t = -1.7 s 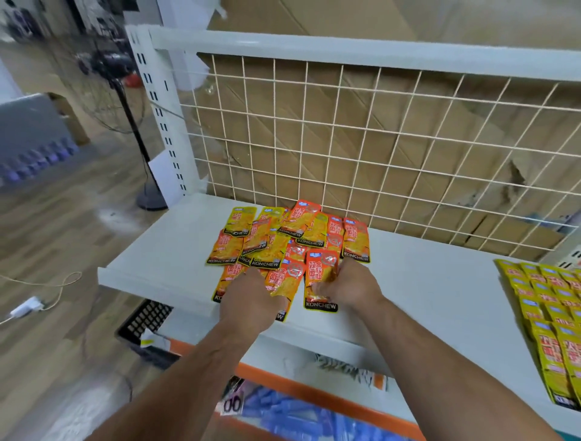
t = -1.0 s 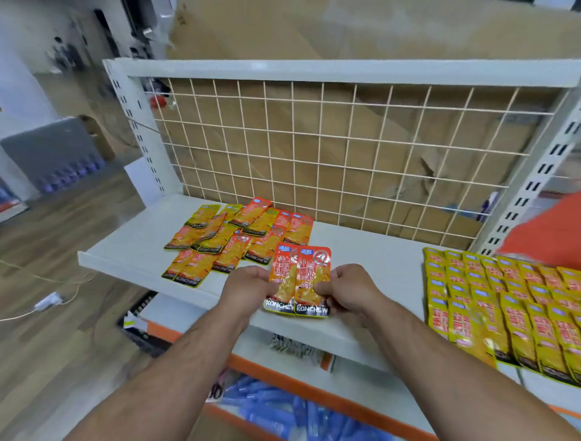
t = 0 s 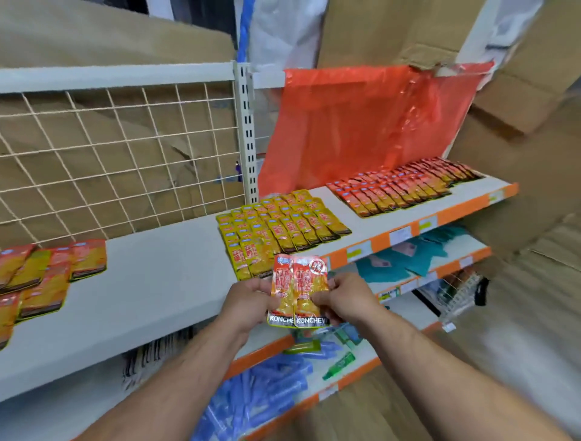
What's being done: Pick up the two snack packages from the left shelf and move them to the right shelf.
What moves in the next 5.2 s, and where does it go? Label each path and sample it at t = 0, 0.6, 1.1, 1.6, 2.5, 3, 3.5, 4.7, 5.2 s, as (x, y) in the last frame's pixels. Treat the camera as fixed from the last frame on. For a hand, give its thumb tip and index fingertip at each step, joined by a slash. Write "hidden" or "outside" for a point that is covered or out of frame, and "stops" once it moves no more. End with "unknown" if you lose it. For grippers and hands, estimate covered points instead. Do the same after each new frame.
red Konchew snack packet: (283, 290) (420, 239) (446, 195) (444, 178) (443, 180) (442, 180) (443, 177) (430, 181) (430, 181)
red Konchew snack packet: (310, 291) (445, 240) (468, 196) (461, 176) (460, 175) (454, 178) (450, 177) (436, 182) (436, 182)
left hand: (276, 304)/(275, 297) (416, 252)/(413, 245) (443, 202)/(438, 198) (441, 187)/(441, 181) (439, 182)/(440, 181) (438, 183)/(434, 179) (446, 174)/(435, 176) (438, 184)/(421, 176) (429, 210)/(401, 206)
right hand: (312, 299)/(325, 294) (448, 247)/(461, 241) (471, 201)/(485, 199) (462, 180)/(475, 176) (462, 177)/(468, 173) (457, 178)/(460, 177) (450, 178)/(463, 173) (442, 185)/(435, 177) (427, 210)/(408, 194)

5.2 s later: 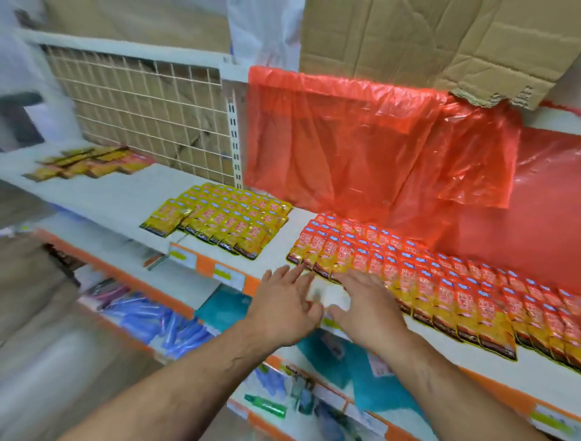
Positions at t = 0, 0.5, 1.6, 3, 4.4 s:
yellow Konchew snack packet: hidden (70, 149) (70, 149) (49, 138) (21, 159)
yellow Konchew snack packet: hidden hidden (31, 144) (50, 153) (64, 175)
left hand: (316, 301)/(308, 274) (149, 289)/(148, 266) (30, 183)/(29, 181) (60, 151)/(62, 155) (66, 183)/(56, 181)
right hand: (325, 303)/(331, 269) (169, 289)/(176, 258) (44, 184)/(52, 171) (64, 164)/(71, 163) (83, 187)/(83, 184)

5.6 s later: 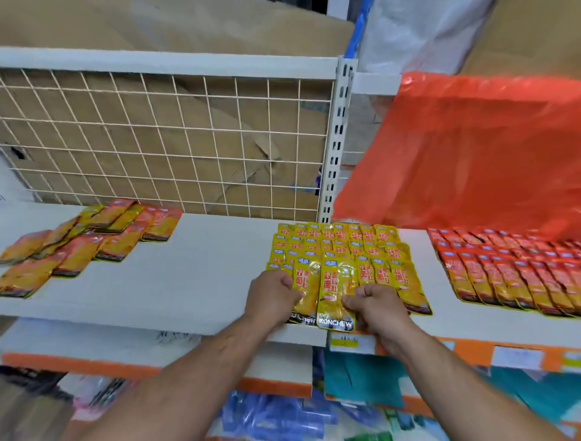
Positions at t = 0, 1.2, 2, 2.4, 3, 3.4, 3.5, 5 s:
yellow Konchew snack packet: (337, 293) (329, 295) stops
red Konchew snack packet: (31, 276) (31, 276) (31, 276) (31, 276) (31, 276) (31, 276) (31, 276) (68, 254)
left hand: (301, 292)/(287, 293) (280, 283)/(270, 277) (282, 292)/(275, 273) (237, 304)/(221, 276) (80, 298)/(69, 272) (3, 288)/(4, 281) (1, 284)/(7, 282) (2, 272)/outside
right hand: (341, 301)/(360, 303) (338, 303)/(353, 305) (329, 299)/(334, 298) (262, 313)/(266, 296) (101, 302)/(111, 272) (33, 295)/(49, 275) (27, 289)/(46, 275) (63, 250)/(70, 251)

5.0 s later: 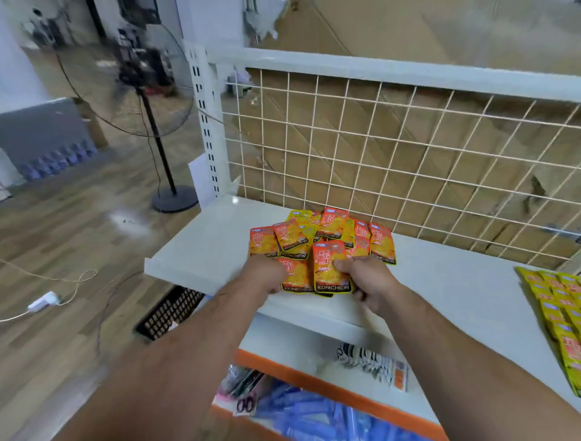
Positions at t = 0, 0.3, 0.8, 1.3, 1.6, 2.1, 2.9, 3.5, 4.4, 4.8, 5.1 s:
red Konchew snack packet: (295, 274) (327, 294) (456, 346) outside outside outside outside outside outside outside outside
red Konchew snack packet: (330, 266) (359, 295) (496, 364) outside outside outside outside outside outside outside outside
left hand: (278, 274)/(277, 271) (323, 300)/(319, 302) (444, 349)/(445, 349) outside outside outside outside outside outside outside outside
right hand: (332, 262)/(345, 266) (362, 293)/(374, 302) (504, 369)/(541, 396) outside outside outside outside outside outside outside outside

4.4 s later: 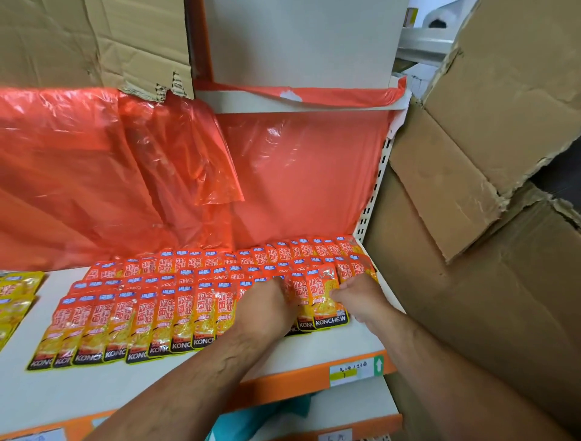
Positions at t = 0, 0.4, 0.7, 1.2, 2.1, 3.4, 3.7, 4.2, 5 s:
red Konchew snack packet: (300, 299) (304, 302) (305, 302) (279, 295) stops
red Konchew snack packet: (326, 296) (327, 298) (326, 299) (298, 284) stops
left hand: (293, 288)/(282, 298) (287, 288)/(276, 294) (283, 294)/(272, 288) (248, 323)/(242, 287) outside outside outside outside outside
right hand: (331, 295)/(342, 299) (334, 294)/(346, 302) (331, 289)/(338, 296) (263, 324)/(270, 285) outside outside outside outside outside

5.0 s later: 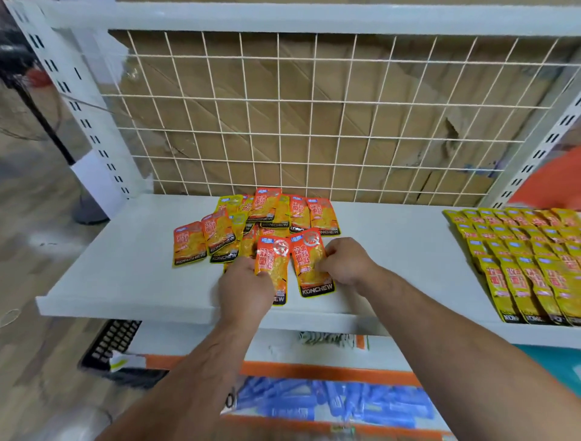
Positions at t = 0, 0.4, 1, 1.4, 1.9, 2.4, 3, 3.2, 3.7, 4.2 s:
red Konchew snack packet: (272, 268) (300, 264) (523, 329) outside outside outside outside outside outside outside
red Konchew snack packet: (310, 263) (330, 265) (580, 339) outside outside outside outside outside outside outside
left hand: (262, 269)/(261, 266) (302, 267)/(292, 261) (532, 346)/(521, 335) outside outside outside outside outside outside outside
right hand: (318, 266)/(325, 265) (338, 268)/(346, 267) (579, 341)/outside outside outside outside outside outside outside outside

